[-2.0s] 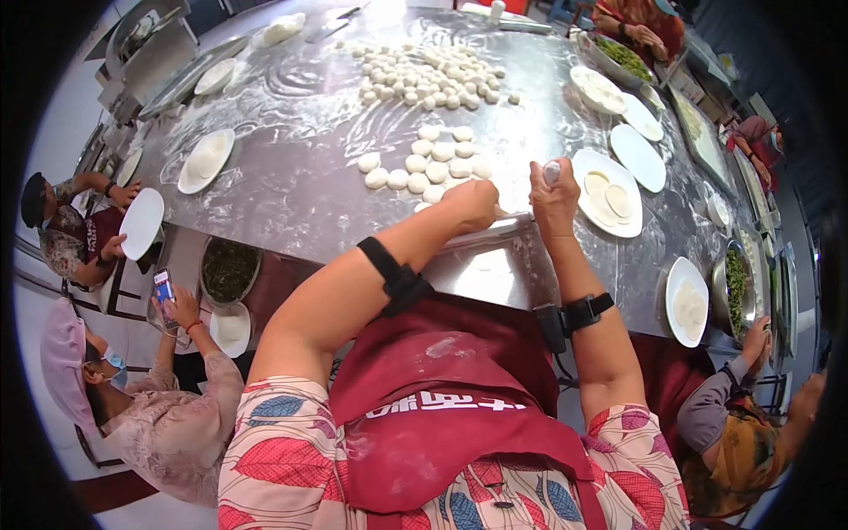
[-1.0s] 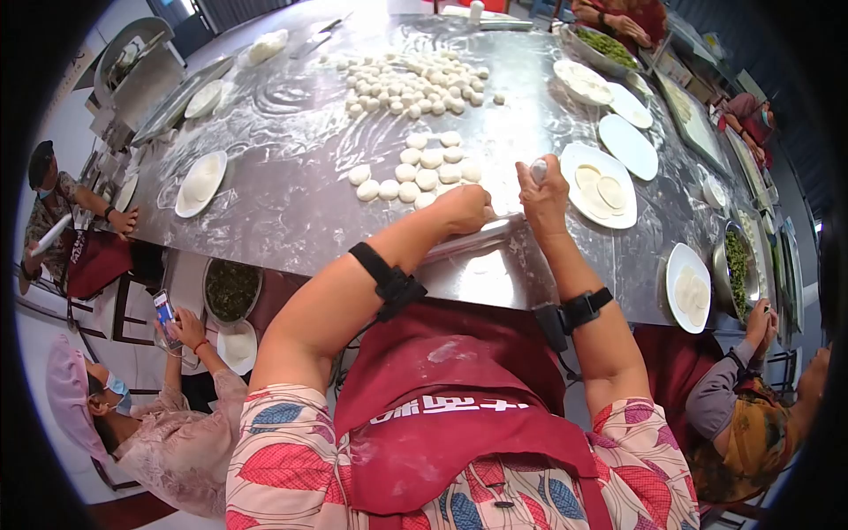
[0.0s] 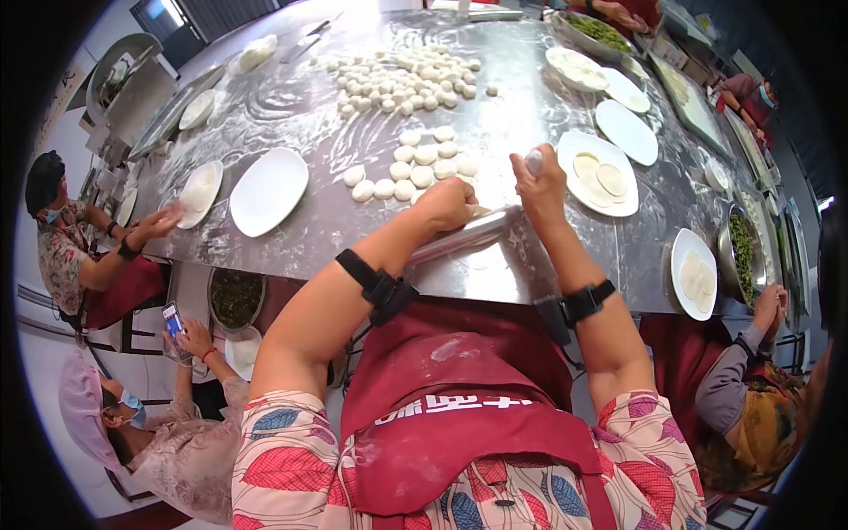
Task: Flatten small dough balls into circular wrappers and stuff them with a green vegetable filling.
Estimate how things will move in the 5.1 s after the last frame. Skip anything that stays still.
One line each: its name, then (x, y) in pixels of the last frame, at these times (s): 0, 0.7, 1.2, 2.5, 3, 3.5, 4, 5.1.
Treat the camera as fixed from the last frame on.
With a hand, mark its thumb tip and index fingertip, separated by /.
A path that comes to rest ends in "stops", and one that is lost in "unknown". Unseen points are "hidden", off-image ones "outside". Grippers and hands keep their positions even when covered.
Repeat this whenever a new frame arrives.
steel rolling pin with handle: (469, 235) (492, 280) (474, 279) (466, 264) (483, 267) (480, 274) (474, 279) (488, 271)
round dough wrapper: (478, 211) (513, 218) (603, 175) stops
left hand: (476, 212)/(467, 211) (521, 204)/(517, 198) (487, 196)/(485, 192) (392, 194)/(370, 171) (434, 208)/(434, 187) (391, 239)/(379, 207) (283, 248)/(273, 239) (585, 508)/(633, 477)
right hand: (511, 159)/(529, 160) (546, 240)/(560, 245) (549, 238)/(560, 242) (553, 216)/(562, 219) (569, 231)/(575, 220) (545, 222)/(565, 219) stops

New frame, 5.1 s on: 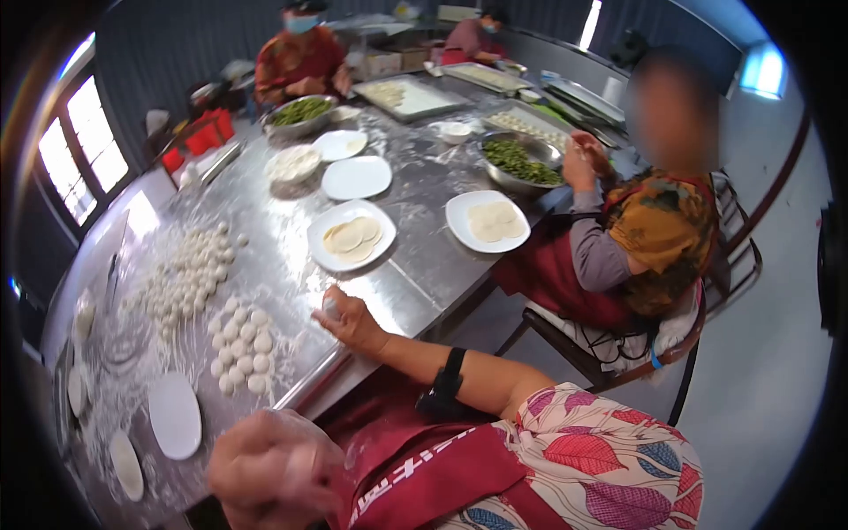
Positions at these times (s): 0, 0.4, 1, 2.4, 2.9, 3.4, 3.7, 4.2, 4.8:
piece of white dough: hidden hidden (242, 383) (274, 356) (277, 358) stops
left hand: (347, 497)/(317, 465) (259, 384)/(247, 385) (263, 389)/(244, 389) (280, 352)/(280, 351) (273, 346)/(283, 354) (274, 345)/(285, 353) (286, 349)/(287, 349) stops

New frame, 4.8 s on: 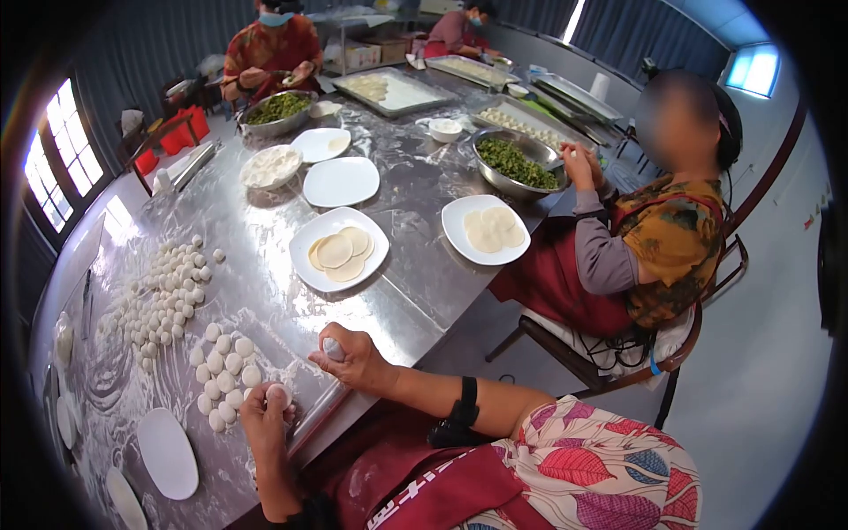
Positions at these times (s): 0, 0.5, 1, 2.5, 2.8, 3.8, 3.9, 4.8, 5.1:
steel rolling pin with handle: (315, 417) (309, 435) (306, 427) (305, 419) (306, 419) (313, 432) (306, 423) (310, 433) (298, 410)
piece of white dough: (277, 395) (254, 402) (290, 407) (299, 394) (300, 389) (301, 390) (300, 391) (300, 394) (298, 380)
left hand: (277, 386)/(283, 389) (249, 401)/(247, 395) (282, 405)/(280, 397) (284, 398)/(284, 394) (288, 390)/(286, 386) (288, 394)/(287, 388) (290, 396)/(290, 391) (284, 393)/(285, 388) (287, 381)/(287, 379)
right hand: (312, 357)/(324, 344) (327, 359)/(337, 354) (312, 349)/(322, 344) (302, 342)/(311, 333) (306, 349)/(317, 339) (324, 358)/(335, 352) (310, 349)/(322, 342) (314, 352)/(326, 346) (288, 332)/(300, 325)

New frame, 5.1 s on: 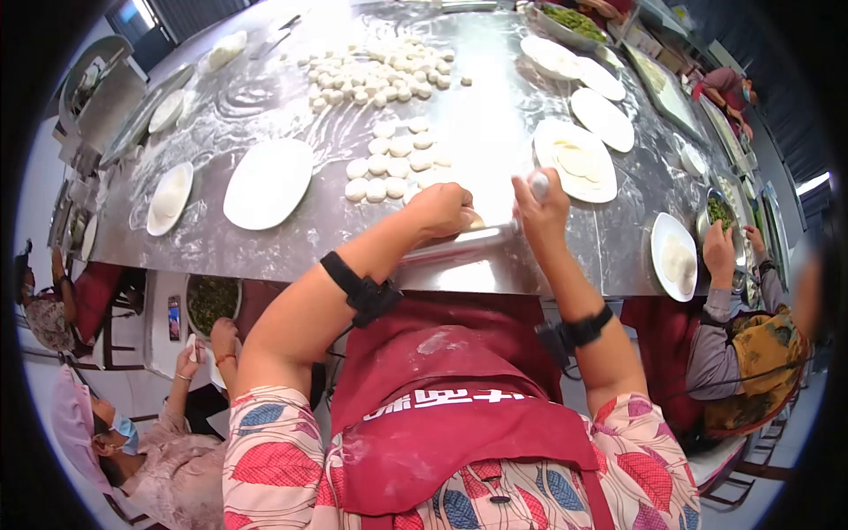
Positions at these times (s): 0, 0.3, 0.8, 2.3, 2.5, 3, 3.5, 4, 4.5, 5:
steel rolling pin with handle: (456, 242) (457, 243) (455, 239) (459, 270) (452, 268) (457, 260) (455, 265) (455, 259) (457, 243) (455, 235)
piece of white dough: (473, 221) (470, 221) (466, 218) (577, 158) stops
piece of white dough: (435, 178) (435, 178) (435, 178) (466, 166) (459, 223) (455, 222) (461, 217) (460, 232) (467, 222) (469, 215)
left hand: (466, 213)/(463, 213) (459, 216)/(461, 215) (456, 215)/(452, 211) (467, 170)/(468, 164) (459, 218)/(460, 211) (449, 213)/(447, 205) (451, 204)/(452, 199) (451, 218)/(448, 216) (458, 220)/(457, 218) (458, 212)/(452, 209)
right hand: (515, 178)/(530, 183) (513, 179)/(528, 179) (509, 172)/(523, 175) (529, 232)/(541, 235) (532, 221)/(541, 226) (526, 206)/(539, 211) (529, 218)/(542, 220) (522, 209)/(536, 209) (511, 178)/(528, 181) (507, 164)/(522, 165)

